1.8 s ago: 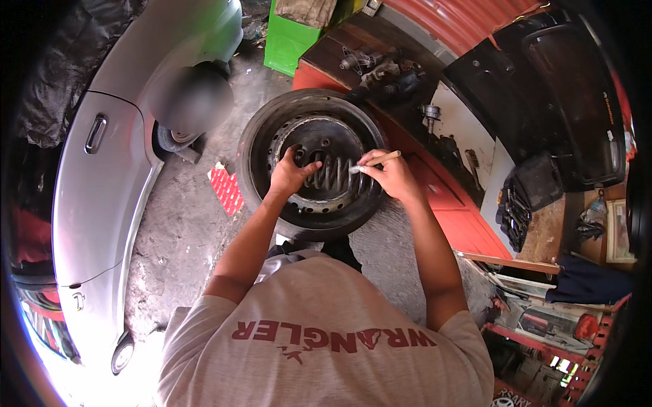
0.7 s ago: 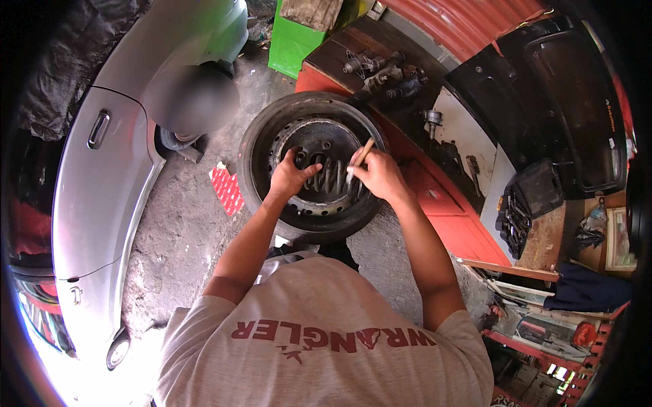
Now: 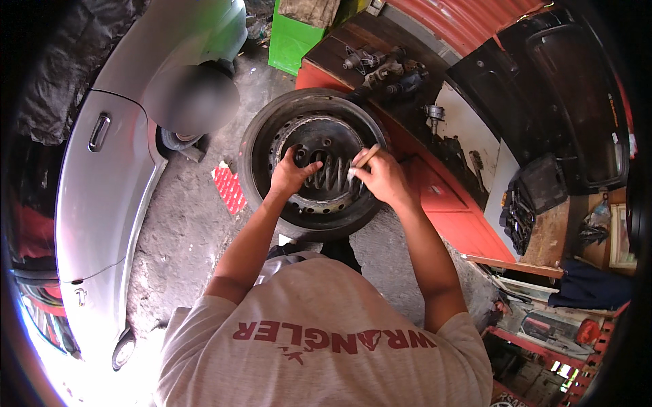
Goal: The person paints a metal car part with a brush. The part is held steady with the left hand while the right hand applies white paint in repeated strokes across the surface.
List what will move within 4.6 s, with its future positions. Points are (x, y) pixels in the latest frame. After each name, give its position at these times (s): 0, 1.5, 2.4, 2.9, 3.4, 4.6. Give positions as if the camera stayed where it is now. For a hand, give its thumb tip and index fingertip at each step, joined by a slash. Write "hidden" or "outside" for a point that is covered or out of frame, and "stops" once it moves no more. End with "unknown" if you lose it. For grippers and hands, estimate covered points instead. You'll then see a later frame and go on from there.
wooden-handled paintbrush: (364, 161) (369, 156) (370, 142) (375, 147) (369, 145) (363, 161)
right hand: (352, 170)/(357, 165) (359, 170)/(358, 163) (361, 151)/(362, 149) (365, 154)/(364, 150) (361, 154)/(360, 152) (356, 167)/(355, 164)

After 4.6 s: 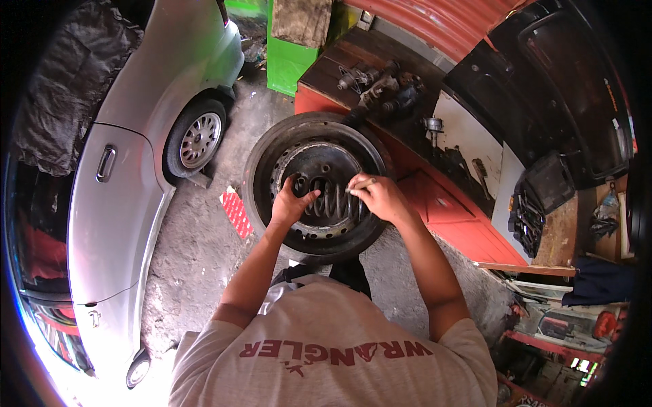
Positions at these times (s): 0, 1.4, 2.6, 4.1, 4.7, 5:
wooden-handled paintbrush: (361, 185) (402, 182) (413, 187) (376, 201) (372, 201) (372, 207)
right hand: (354, 192)/(354, 189) (388, 182)/(395, 184) (407, 182)/(400, 188) (361, 204)/(362, 202) (359, 209)/(360, 206) (359, 213)/(359, 210)

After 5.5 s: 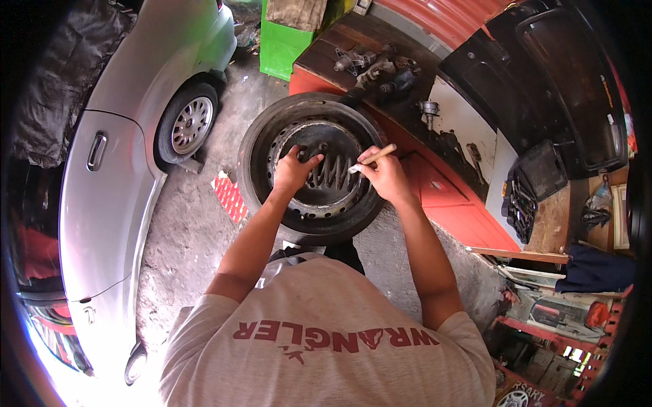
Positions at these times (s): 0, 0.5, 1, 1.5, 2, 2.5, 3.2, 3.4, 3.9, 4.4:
wooden-handled paintbrush: (373, 158) (369, 147) (360, 151) (355, 157) (354, 158) (362, 145) (362, 157) (365, 151) (374, 146) (376, 159)
right hand: (359, 165)/(362, 161) (356, 161)/(358, 158) (349, 164)/(352, 161) (349, 166)/(354, 161) (346, 165)/(353, 162) (351, 154)/(357, 151) (353, 167)/(355, 165) (353, 163)/(356, 160) (360, 157)/(362, 154) (364, 165)/(365, 163)

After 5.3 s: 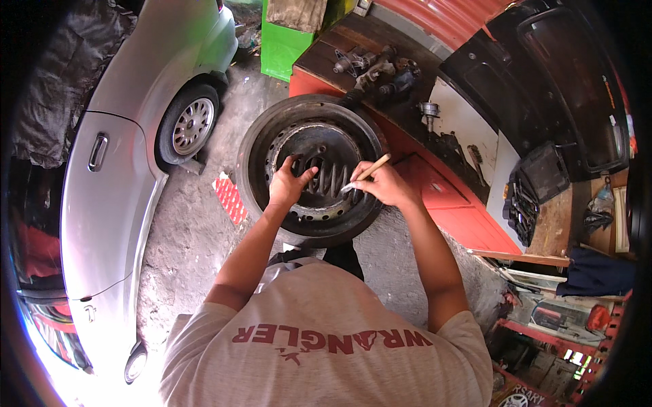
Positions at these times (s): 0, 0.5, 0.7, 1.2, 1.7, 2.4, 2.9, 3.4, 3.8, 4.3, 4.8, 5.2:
wooden-handled paintbrush: (366, 173) (377, 155) (372, 158) (373, 152) (370, 152) (375, 149) (373, 157) (373, 153) (367, 164) (370, 150) (365, 145) (365, 147)
right hand: (355, 181)/(356, 178) (361, 165)/(362, 163) (359, 167)/(361, 163) (361, 160)/(361, 159) (358, 160)/(359, 159) (361, 160)/(363, 159) (361, 165)/(362, 162) (361, 162)/(361, 161) (358, 170)/(359, 167) (358, 162)/(360, 160) stops

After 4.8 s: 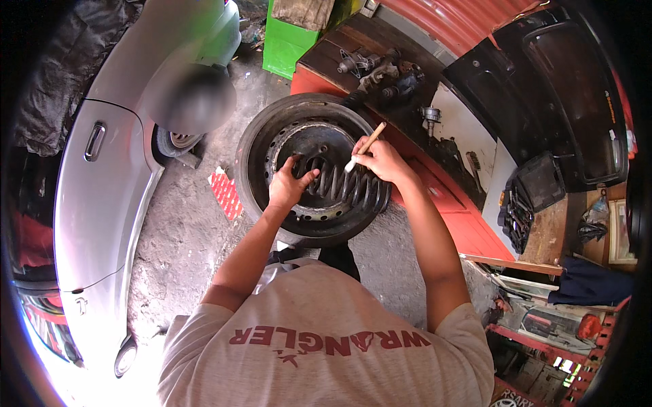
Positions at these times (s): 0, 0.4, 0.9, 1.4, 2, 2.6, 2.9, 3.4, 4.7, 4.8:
wooden-handled paintbrush: (366, 147) (365, 149) (363, 155) (365, 156) (367, 149) (359, 152) (357, 145) (357, 160) (391, 173) (392, 173)
left hand: (319, 173)/(298, 158) (317, 175)/(297, 160) (314, 176)/(296, 161) (316, 176)/(296, 159) (315, 176)/(297, 158) (316, 180)/(297, 163) (317, 176)/(297, 160) (317, 176)/(297, 160) (289, 161)/(282, 160) (302, 162)/(279, 149)
right hand: (353, 160)/(356, 159) (355, 161)/(358, 160) (351, 168)/(353, 166) (354, 166)/(356, 164) (354, 159)/(356, 158) (346, 163)/(352, 163) (347, 153)/(353, 152) (349, 170)/(353, 166) (373, 188)/(384, 190) (376, 185)/(384, 190)

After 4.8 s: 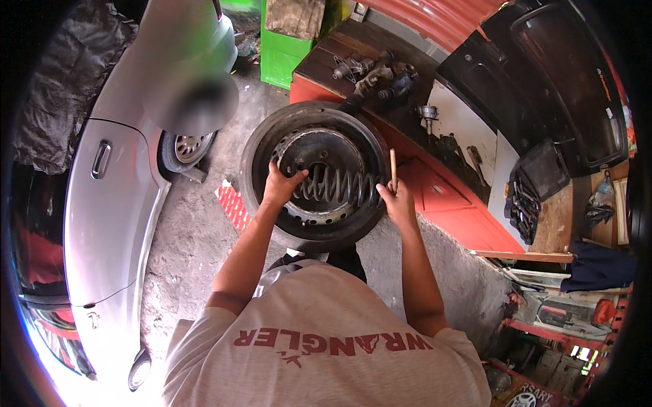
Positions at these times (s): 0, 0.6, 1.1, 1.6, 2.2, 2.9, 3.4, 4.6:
wooden-handled paintbrush: (393, 173) (388, 179) (363, 186) (366, 174) (372, 174) (380, 174) (379, 173) (361, 184)
left hand: (305, 168)/(281, 156) (313, 179)/(291, 157) (312, 178)/(290, 158) (314, 177)/(291, 158) (315, 178)/(293, 158) (346, 177)/(342, 177) (342, 174)/(339, 175) (312, 172)/(285, 155)
right hand: (379, 185)/(387, 190) (367, 184)/(369, 180) (349, 196)/(349, 192) (350, 181)/(351, 178) (353, 179)/(355, 178) (374, 172)/(375, 168) (366, 170)/(370, 168) (347, 190)/(350, 188)

